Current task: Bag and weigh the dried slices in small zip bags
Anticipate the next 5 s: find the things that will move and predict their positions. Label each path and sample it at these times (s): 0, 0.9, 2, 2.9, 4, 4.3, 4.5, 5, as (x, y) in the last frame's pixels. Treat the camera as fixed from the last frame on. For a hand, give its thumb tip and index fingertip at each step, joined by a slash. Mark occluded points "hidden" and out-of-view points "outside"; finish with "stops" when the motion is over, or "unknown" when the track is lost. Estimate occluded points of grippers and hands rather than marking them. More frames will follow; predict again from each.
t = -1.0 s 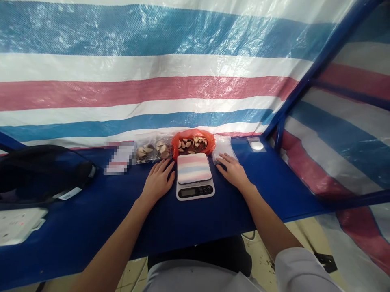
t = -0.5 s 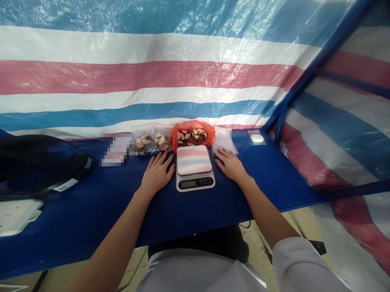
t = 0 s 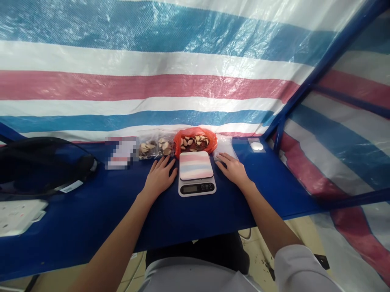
small clear zip bag: (225, 148) (223, 149) (204, 154) (188, 147) (179, 157) stops
left hand: (175, 169)/(174, 160) (175, 168)/(175, 159) (197, 146)/(199, 143) (187, 141)/(187, 139) (185, 138)/(184, 150) (187, 141)/(184, 148) (190, 140)/(186, 149) (192, 140)/(189, 149)
right hand: (218, 161)/(215, 156) (220, 152)/(218, 150) (214, 144)/(209, 147) (201, 133)/(196, 135) (189, 143)/(187, 144) (188, 142)/(189, 147) (189, 144)/(190, 148) (188, 145)/(191, 150)

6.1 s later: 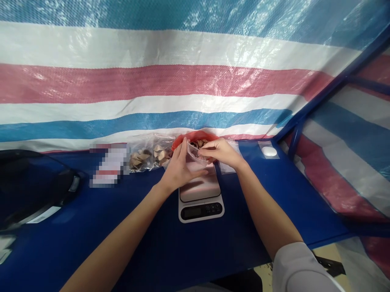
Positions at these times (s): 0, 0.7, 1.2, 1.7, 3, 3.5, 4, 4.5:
small clear zip bag: (193, 161) (194, 162) (195, 163) (193, 162) (190, 167) (182, 164) (175, 162) (176, 163)
left hand: (205, 172)/(188, 136) (201, 165)/(192, 143) (201, 167)/(193, 144) (202, 164)/(194, 145) (204, 161)/(196, 148) (196, 155)/(190, 145) (188, 153)/(183, 142) (189, 155)/(184, 143)
right hand: (197, 154)/(198, 156) (198, 150)/(197, 152) (194, 154)/(193, 157) (190, 158)/(188, 156) (195, 153)/(199, 159) (208, 147)/(206, 147) (200, 152)/(197, 154) (199, 155)/(196, 152)

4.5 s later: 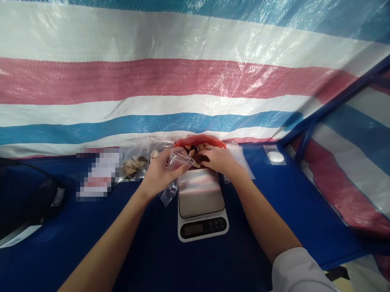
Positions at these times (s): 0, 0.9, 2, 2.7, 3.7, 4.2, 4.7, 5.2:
small clear zip bag: (175, 173) (178, 174) (183, 174) stops
dried brown slice: hidden (199, 156) (188, 157) hidden hidden hidden hidden hidden
left hand: (190, 164)/(185, 150) (192, 166)/(189, 153) (198, 168)/(193, 152) (191, 163)/(187, 147) (192, 164)/(188, 149) (193, 164)/(187, 149) (193, 164)/(188, 149) (193, 165)/(191, 152)
right hand: (201, 161)/(197, 157) (201, 156)/(195, 156) (193, 158)/(189, 155) (212, 155)/(207, 148) (207, 158)/(204, 156) (202, 160)/(204, 158) (209, 158)/(205, 161) (204, 155)/(201, 155)

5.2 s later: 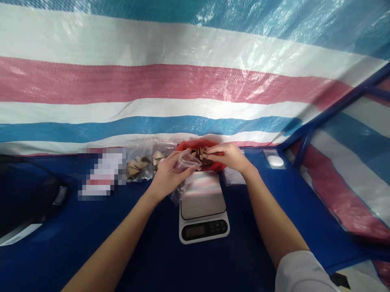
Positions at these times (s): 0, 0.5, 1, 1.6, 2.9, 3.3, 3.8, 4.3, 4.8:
small clear zip bag: (184, 173) (186, 176) (186, 175) (184, 173) (186, 177) (185, 176) (175, 169) stops
dried brown slice: (204, 155) (193, 161) (190, 159) hidden hidden hidden hidden hidden hidden
left hand: (196, 167)/(194, 154) (202, 175)/(201, 158) (201, 173)/(198, 155) (198, 168)/(194, 156) (202, 176)/(199, 153) (200, 174)/(199, 155) (188, 164)/(187, 150) stops
right hand: (206, 157)/(203, 157) (198, 166)/(195, 171) (199, 165)/(192, 164) (209, 162)/(205, 165) (195, 166)/(192, 172) (197, 167)/(189, 166) (200, 163)/(198, 169) (195, 164)/(194, 164) (197, 161)/(194, 164)

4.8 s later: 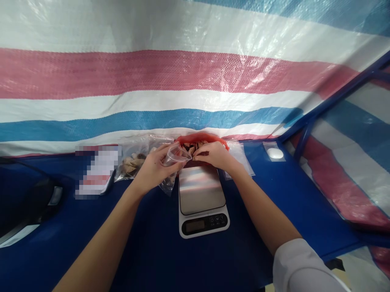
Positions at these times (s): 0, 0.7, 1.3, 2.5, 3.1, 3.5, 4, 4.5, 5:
small clear zip bag: (173, 166) (181, 170) (181, 170) (181, 168) (204, 175) stops
dried brown slice: (193, 157) (184, 160) hidden hidden hidden hidden hidden hidden hidden
left hand: (187, 162)/(185, 147) (198, 169)/(198, 157) (197, 168)/(196, 152) (195, 167)/(192, 144) (198, 180)/(194, 159) (196, 187)/(195, 168) (173, 194)/(175, 177) (175, 197)/(174, 178) (173, 193)/(174, 179)
right hand: (195, 157)/(192, 159) (189, 159)/(183, 163) (188, 160)/(182, 163) (182, 165)/(178, 165) (221, 171)/(219, 169) (228, 178)/(226, 175) (236, 180)/(231, 174) (231, 184)/(226, 171) (235, 181)/(230, 169)

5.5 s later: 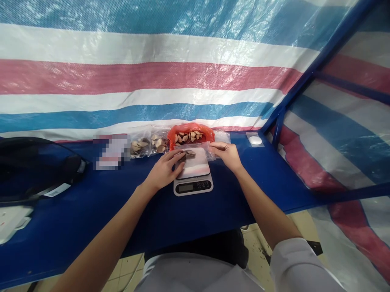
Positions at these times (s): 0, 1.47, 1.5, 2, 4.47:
small clear zip bag: (193, 155) (175, 145) (175, 145) (172, 146) (175, 147)
left hand: (184, 163)/(187, 155) (181, 137)/(177, 127) (181, 137)/(177, 127) (178, 137)/(175, 127) (185, 144)/(179, 128)
right hand: (208, 148)/(208, 145) (195, 134)/(191, 135) (195, 135)/(191, 136) (189, 139)/(187, 134) (177, 137)/(173, 137)

